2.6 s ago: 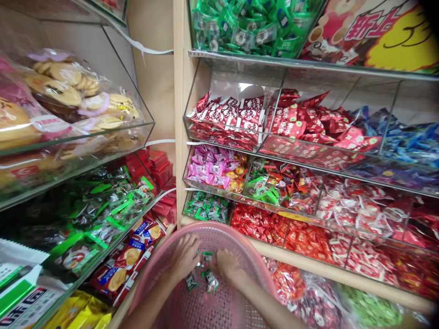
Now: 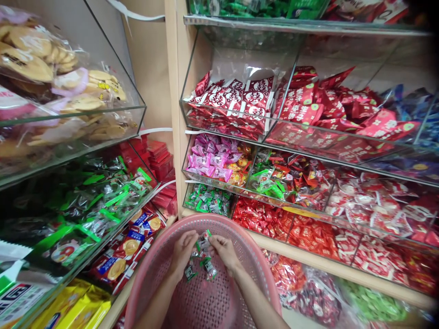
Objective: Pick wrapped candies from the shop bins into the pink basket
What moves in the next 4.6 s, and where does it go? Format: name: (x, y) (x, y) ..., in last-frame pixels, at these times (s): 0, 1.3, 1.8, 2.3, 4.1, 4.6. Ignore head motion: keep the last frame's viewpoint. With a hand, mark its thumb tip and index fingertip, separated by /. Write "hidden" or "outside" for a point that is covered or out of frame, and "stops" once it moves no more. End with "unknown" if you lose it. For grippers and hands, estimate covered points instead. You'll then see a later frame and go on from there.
green-edged clear candy packet: (204, 240) (202, 247) (205, 249) (203, 250) hidden hidden
left hand: (197, 236)/(197, 234) (189, 255)/(194, 251) (187, 237)/(192, 234) (189, 223)/(188, 216) stops
right hand: (209, 237)/(206, 242) (209, 254)/(206, 260) (214, 243)/(208, 244) (214, 207)/(209, 202) (218, 245)/(213, 239) (224, 204)/(221, 198)

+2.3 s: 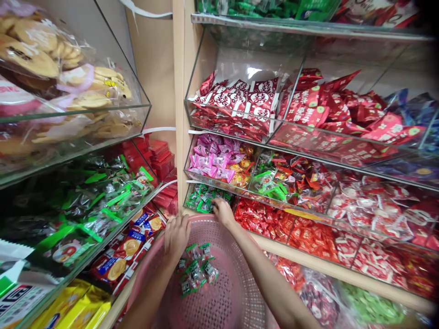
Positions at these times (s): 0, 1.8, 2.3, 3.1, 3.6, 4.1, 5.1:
green-edged clear candy packet: hidden hidden hidden (219, 226) (219, 257) (217, 266) (218, 267)
right hand: (216, 208)/(210, 202) (219, 246)/(214, 240) (226, 205)/(222, 199) (224, 231)/(223, 233) (226, 259)/(222, 260) (228, 270)/(221, 272) (219, 202)/(216, 191)

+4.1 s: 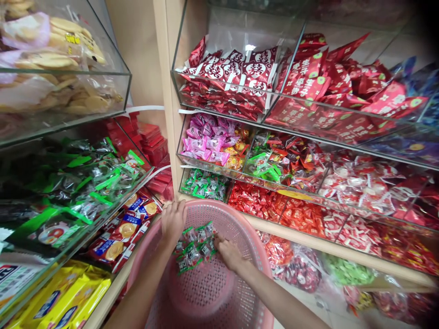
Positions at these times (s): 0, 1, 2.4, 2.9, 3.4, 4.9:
green-edged clear candy packet: hidden hidden (213, 221) (207, 227) hidden (209, 229)
right hand: (222, 248)/(216, 250) (214, 187)/(211, 176) (210, 221)/(219, 225) (204, 229)/(206, 225) (196, 235)/(190, 233) (204, 184)/(205, 180)

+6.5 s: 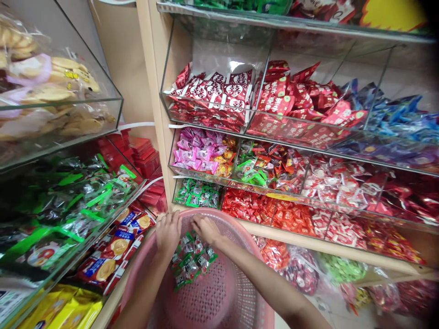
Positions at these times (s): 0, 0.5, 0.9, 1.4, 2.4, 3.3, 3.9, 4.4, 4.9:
green-edged clear candy packet: (195, 226) (187, 239) (187, 239) hidden hidden hidden hidden hidden hidden
green-edged clear candy packet: hidden hidden (195, 197) (207, 232) (205, 238) (205, 238) hidden hidden hidden
green-edged clear candy packet: hidden hidden hidden hidden hidden hidden (204, 220) (197, 228) (191, 248)
left hand: (181, 219)/(179, 211) (181, 219)/(179, 211) (180, 219)/(178, 212) (181, 219)/(179, 211) (181, 219)/(179, 211) (180, 219)/(178, 212) (204, 225)/(204, 224) (195, 235)/(194, 230) (190, 237)/(185, 234)
right hand: (195, 224)/(192, 226) (194, 196)/(196, 198) (194, 196)/(194, 199) (212, 235)/(211, 239) (199, 215)/(198, 216) (213, 197)/(210, 197) (211, 218)/(208, 221) (203, 222)/(203, 227) (194, 257)/(193, 256)

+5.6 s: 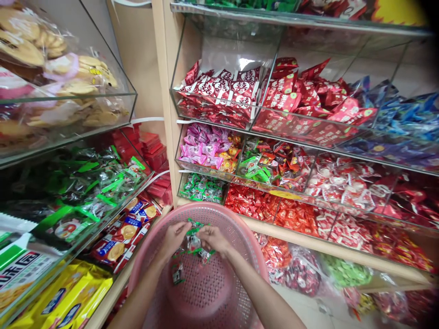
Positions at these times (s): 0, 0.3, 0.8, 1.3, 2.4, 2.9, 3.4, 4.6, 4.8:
green-edged clear candy packet: (194, 239) (204, 227) (208, 221) (191, 222) (181, 219) (180, 219) (183, 220) hidden hidden
green-edged clear candy packet: hidden hidden hidden hidden (209, 207) (197, 234) (190, 238) (201, 225) (202, 226)
left hand: (192, 226)/(192, 229) (200, 220)/(200, 229) (201, 218)/(201, 228) (185, 221)/(186, 227) (176, 220)/(176, 223) (175, 220)/(175, 226) (178, 221)/(179, 226) (189, 269)/(183, 267) unknown
right hand: (194, 234)/(198, 238) (210, 220)/(210, 225) (207, 233)/(208, 237) (209, 200)/(210, 207) (212, 203)/(209, 201) (192, 241)/(195, 233) (191, 245)/(188, 239) (203, 218)/(203, 220) (206, 219)/(205, 221)

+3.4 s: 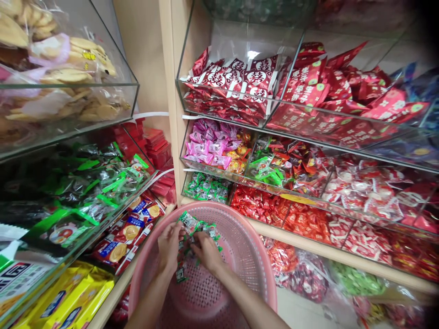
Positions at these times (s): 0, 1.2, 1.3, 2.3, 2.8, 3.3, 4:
green-edged clear candy packet: (194, 239) (206, 227) (206, 229) (224, 230) (225, 230) (224, 232) (225, 240)
green-edged clear candy packet: hidden hidden hidden hidden (203, 199) (206, 210) (212, 236)
left hand: (182, 223)/(183, 227) (193, 272)/(186, 270) unknown
right hand: (194, 246)/(191, 240) (208, 220)/(207, 222) (211, 222)/(210, 223) (225, 232)/(223, 227) (227, 234)/(225, 227) (226, 237)/(224, 229) (225, 238)/(221, 236)

